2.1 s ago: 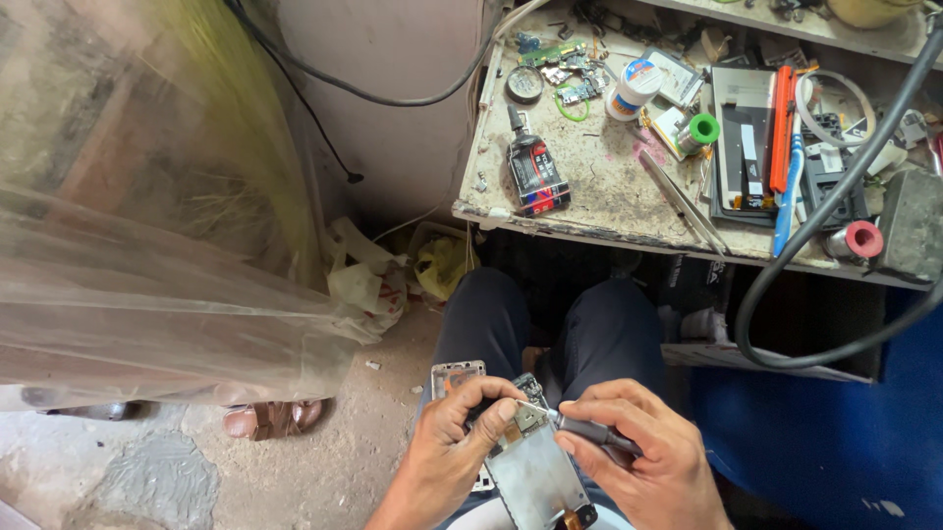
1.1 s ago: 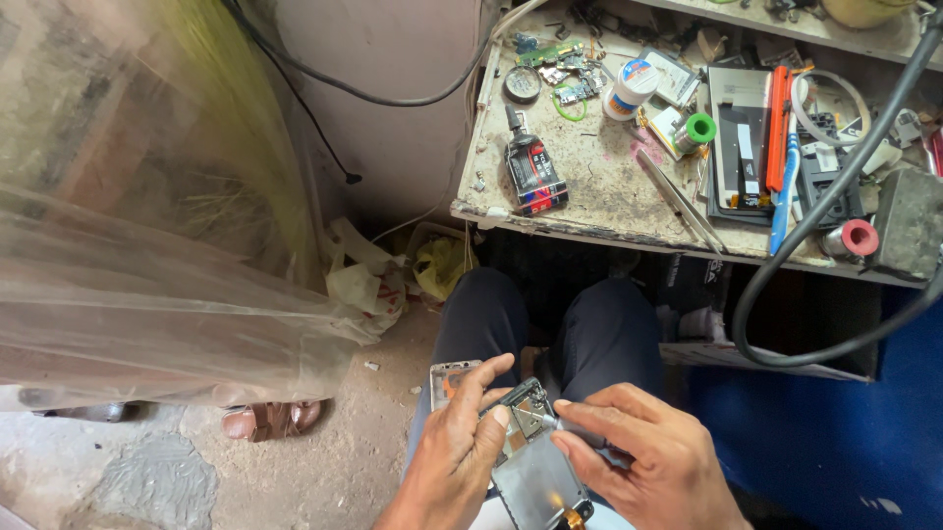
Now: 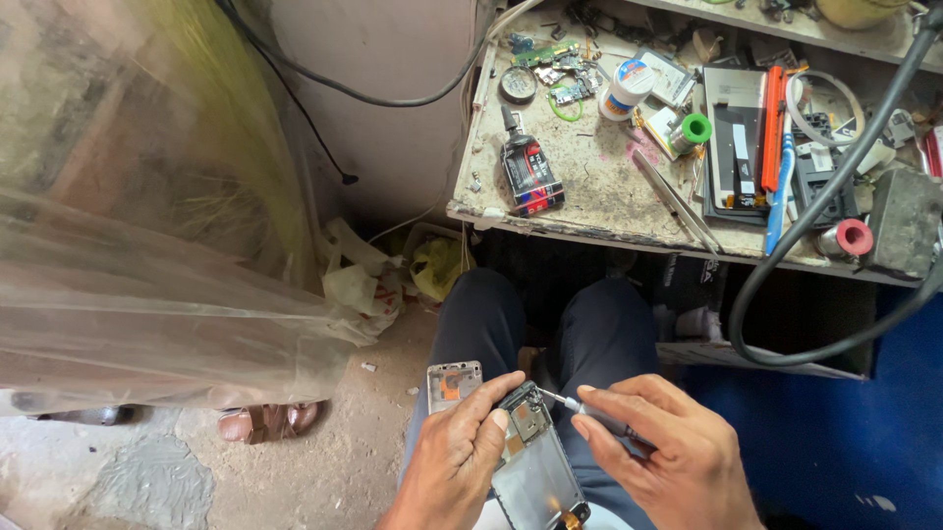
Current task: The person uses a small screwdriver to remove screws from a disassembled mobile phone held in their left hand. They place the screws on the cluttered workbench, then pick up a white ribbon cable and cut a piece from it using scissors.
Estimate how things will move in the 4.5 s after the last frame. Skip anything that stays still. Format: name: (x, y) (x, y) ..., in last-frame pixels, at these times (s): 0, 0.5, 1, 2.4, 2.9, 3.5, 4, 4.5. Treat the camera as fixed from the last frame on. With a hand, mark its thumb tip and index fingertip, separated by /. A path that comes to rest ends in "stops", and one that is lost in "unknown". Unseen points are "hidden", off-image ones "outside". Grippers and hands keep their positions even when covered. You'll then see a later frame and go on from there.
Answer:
small grey screwdriver: (598, 417) (599, 418) (606, 430) (613, 438) (613, 437) (604, 433) (647, 404) (656, 439)
disassembled phone with orange flex cable: (536, 465) (536, 467) (545, 468) (543, 465) (545, 464) (550, 468) (560, 479) (561, 460)
left hand: (500, 412)/(516, 375) (501, 416)/(516, 380) (515, 447)/(522, 398) (520, 466)/(521, 408) (516, 456)/(524, 407) (520, 449)/(528, 403) (536, 455)/(527, 416) (561, 481)/(556, 443)
right hand: (583, 423)/(590, 390) (581, 423)/(586, 390) (593, 452)/(607, 413) (594, 457)/(605, 427) (595, 453)/(601, 427) (597, 445)/(600, 421) (617, 425)/(614, 408) (601, 465)/(595, 448)

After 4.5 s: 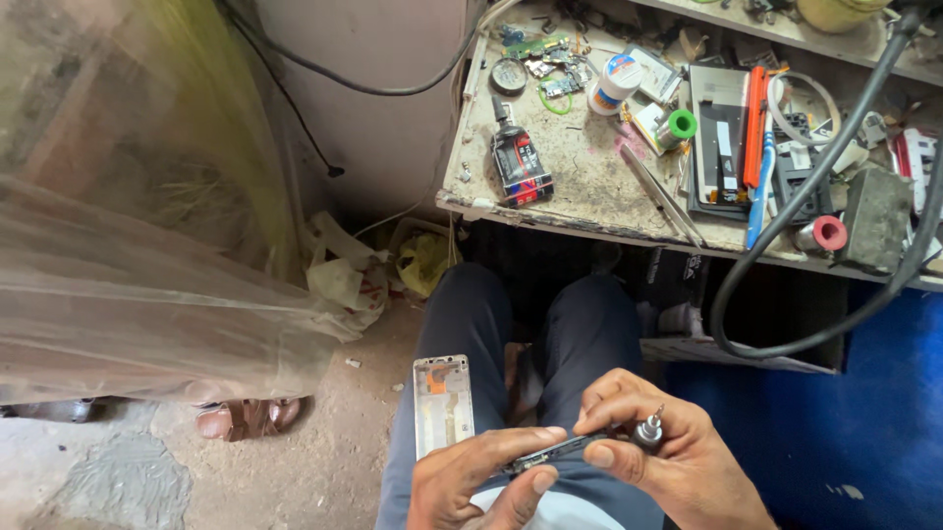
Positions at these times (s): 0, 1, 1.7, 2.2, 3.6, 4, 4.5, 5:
small grey screwdriver: (645, 433) (616, 405) (616, 191) (611, 155) (589, 400) (586, 397) (560, 417) (554, 418)
disassembled phone with orange flex cable: (553, 455) (545, 460) (530, 442) (524, 428) (535, 444) (532, 441) (521, 438) (521, 438)
left hand: (552, 475)/(548, 437) (563, 442)/(559, 415) (513, 387)/(519, 380) (513, 386)/(512, 365) (506, 377)/(524, 372) (509, 380)/(524, 368) (514, 388)/(465, 321) (515, 393)/(469, 326)
right hand: (592, 459)/(586, 442) (577, 417)/(573, 415) (611, 202)/(619, 171) (588, 152)/(600, 133) (570, 414)/(570, 382) (572, 412)/(574, 377) (559, 434)/(559, 402) (549, 429)/(548, 399)

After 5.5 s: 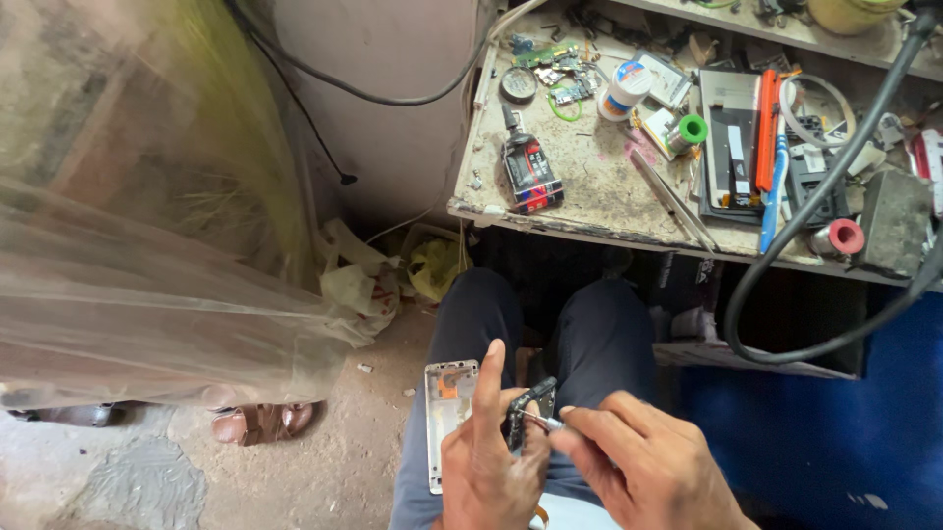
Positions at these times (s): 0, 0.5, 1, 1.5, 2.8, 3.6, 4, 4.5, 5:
small grey screwdriver: (561, 428) (572, 437) (587, 446) (572, 441) (585, 378) (620, 415) (619, 425) (614, 429) (707, 227)
disassembled phone with orange flex cable: (532, 434) (537, 432) (538, 429) (538, 434) (536, 471) (545, 447) (551, 443) (542, 448) (506, 453)
left hand: (533, 419)/(487, 348) (543, 425)/(491, 359) (543, 422)/(488, 361) (541, 419)/(487, 365) (513, 393)/(473, 332) (554, 458)/(552, 429) (556, 455)/(556, 422) (552, 451)/(553, 425) (478, 400)/(486, 390)
right hand: (563, 438)/(573, 412) (571, 465)/(578, 413) (570, 455)/(574, 416) (571, 463)/(575, 413) (567, 385)/(553, 381) (586, 437)/(581, 424) (576, 447)/(578, 429) (570, 450)/(576, 436) (669, 223)/(675, 214)

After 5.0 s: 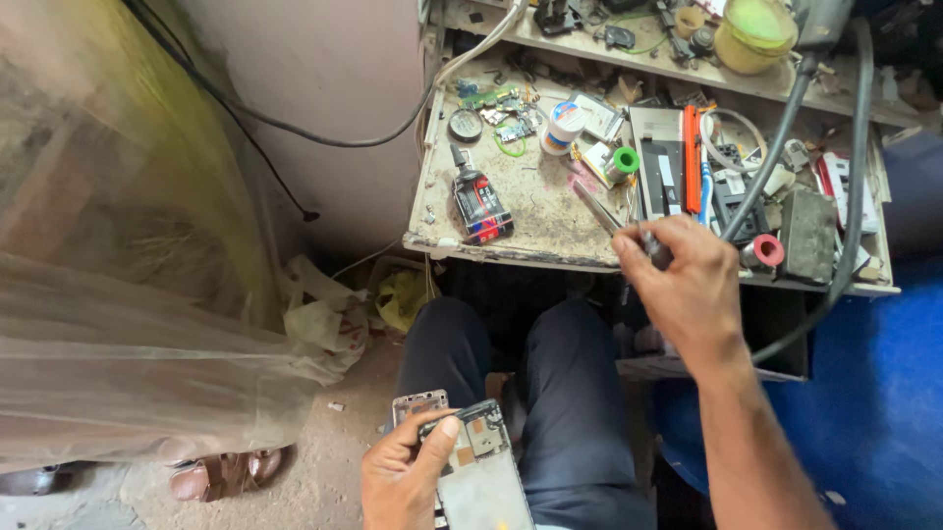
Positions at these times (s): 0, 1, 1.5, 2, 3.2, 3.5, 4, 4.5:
small grey screwdriver: (651, 247) (518, 411) (523, 433) (534, 443) (514, 437) (510, 439) stops
disassembled phone with orange flex cable: (480, 480) (495, 488) (494, 495) (496, 488) (473, 467) (469, 465) (460, 450) (446, 448)
left hand: (450, 428)/(458, 418) (474, 428)/(480, 411) (470, 425)/(484, 419) (453, 417)/(471, 414) (455, 428)/(420, 384) (455, 432)/(417, 384) (457, 438)/(420, 390) (450, 438)/(408, 400)
right hand: (617, 245)/(623, 236) (490, 420)/(492, 403) (483, 428)/(484, 405) (517, 454)/(523, 421) (499, 445)/(507, 421) (492, 448)/(500, 424) (487, 458)/(503, 415) (487, 453)/(497, 431)

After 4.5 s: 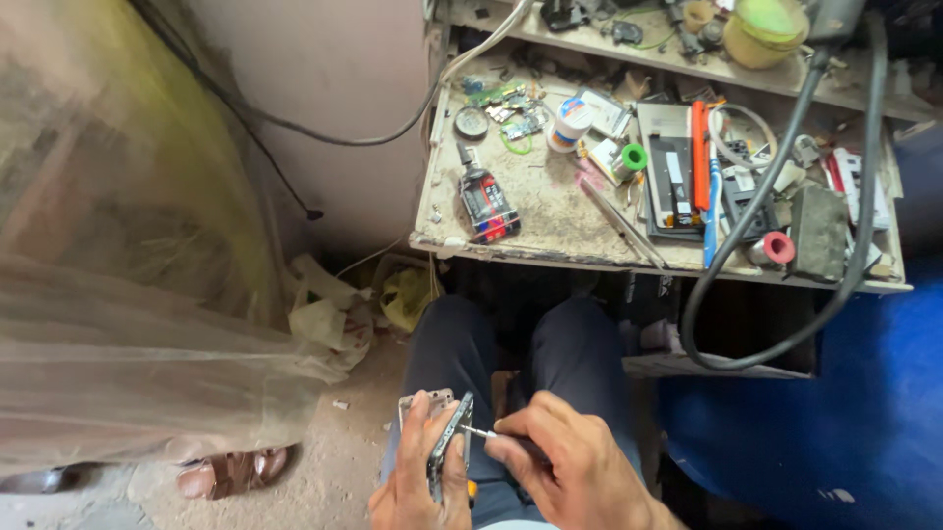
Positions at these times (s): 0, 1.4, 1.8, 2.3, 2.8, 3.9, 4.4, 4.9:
small grey screwdriver: (516, 443) (584, 391) (595, 396) hidden hidden hidden (751, 196) (751, 196)
disassembled phone with orange flex cable: (454, 446) (484, 444) (539, 373) (384, 270) (465, 238) (490, 219) stops
white phone frame: (423, 408) (423, 408) (423, 408) (423, 408) (423, 408) (423, 408) (444, 464) (483, 449)
black and red glue bottle: (486, 203) (486, 203) (486, 203) (486, 203) (580, 192) stops
left hand: (459, 437)/(416, 399) (436, 378)/(401, 326) (514, 383)/(504, 341) (340, 275)/(344, 241) (439, 213)/(448, 198) (409, 380)/(392, 361) (427, 445)/(428, 425) (451, 432)/(458, 417)
right hand: (497, 453)/(507, 431) (567, 408)/(560, 392) (565, 406)/(554, 396) (484, 228)/(523, 161) (583, 220)/(616, 179) (740, 180)/(739, 168) (579, 388)/(581, 375) (518, 469)/(496, 461)

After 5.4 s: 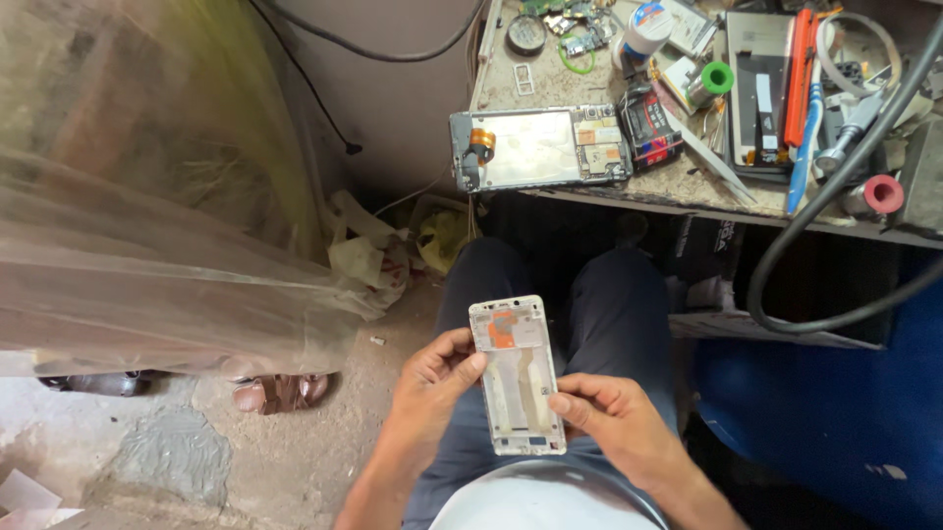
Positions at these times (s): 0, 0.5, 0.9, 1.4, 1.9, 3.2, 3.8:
white phone frame: (517, 375) (504, 384) (509, 392) (508, 395) (493, 366) (528, 326) hidden
left hand: (484, 354)/(493, 331) (479, 353)/(528, 333) (478, 359)/(537, 341) (475, 358)/(537, 343) (454, 326)/(517, 309) (528, 391)/(537, 367) outside
right hand: (554, 398)/(532, 394) (514, 438)/(522, 398) (520, 440)/(524, 408) (519, 442)/(522, 407) (560, 401)/(539, 380) (566, 366)/(555, 359) unknown

